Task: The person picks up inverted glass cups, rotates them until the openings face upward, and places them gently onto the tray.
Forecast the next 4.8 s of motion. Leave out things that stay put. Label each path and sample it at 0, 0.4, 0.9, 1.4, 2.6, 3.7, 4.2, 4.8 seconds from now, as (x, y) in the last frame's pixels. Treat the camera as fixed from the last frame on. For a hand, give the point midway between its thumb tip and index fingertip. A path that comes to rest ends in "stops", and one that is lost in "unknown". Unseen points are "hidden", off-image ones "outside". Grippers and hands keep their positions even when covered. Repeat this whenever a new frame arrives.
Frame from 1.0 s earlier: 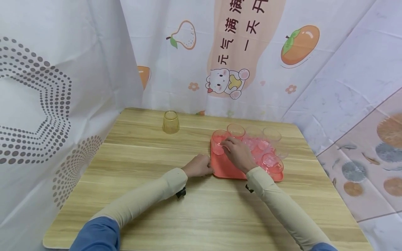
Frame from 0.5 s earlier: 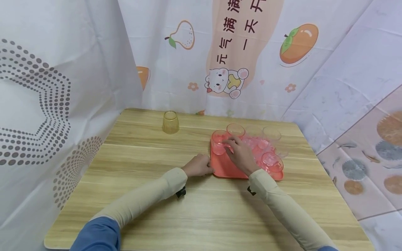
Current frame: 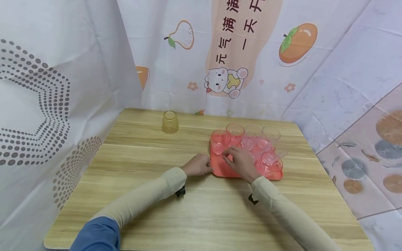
yellow translucent glass cup: (170, 122) (170, 122) (170, 122) (170, 122) (172, 120) (169, 123) (171, 128) (178, 135)
left hand: (209, 173) (209, 173) (209, 173) (205, 166) (171, 118) (168, 122) (170, 124) (178, 130)
right hand: (221, 159) (217, 172) (215, 177) stops

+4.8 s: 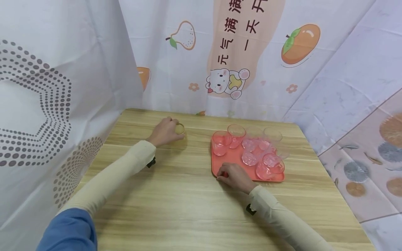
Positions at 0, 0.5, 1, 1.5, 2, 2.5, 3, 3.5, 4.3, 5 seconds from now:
yellow translucent glass cup: (179, 136) (184, 145) (187, 150) (190, 153) (194, 158) (197, 161) (199, 164) (208, 163) (222, 158) hidden
left hand: (179, 131) (185, 138) (188, 143) (190, 146) (190, 149) (190, 156) (189, 165) (196, 170) (205, 169) unknown
right hand: (216, 180) (216, 180) (216, 180) (216, 179) (211, 175) (210, 166) (209, 166) (214, 165) (227, 163) unknown

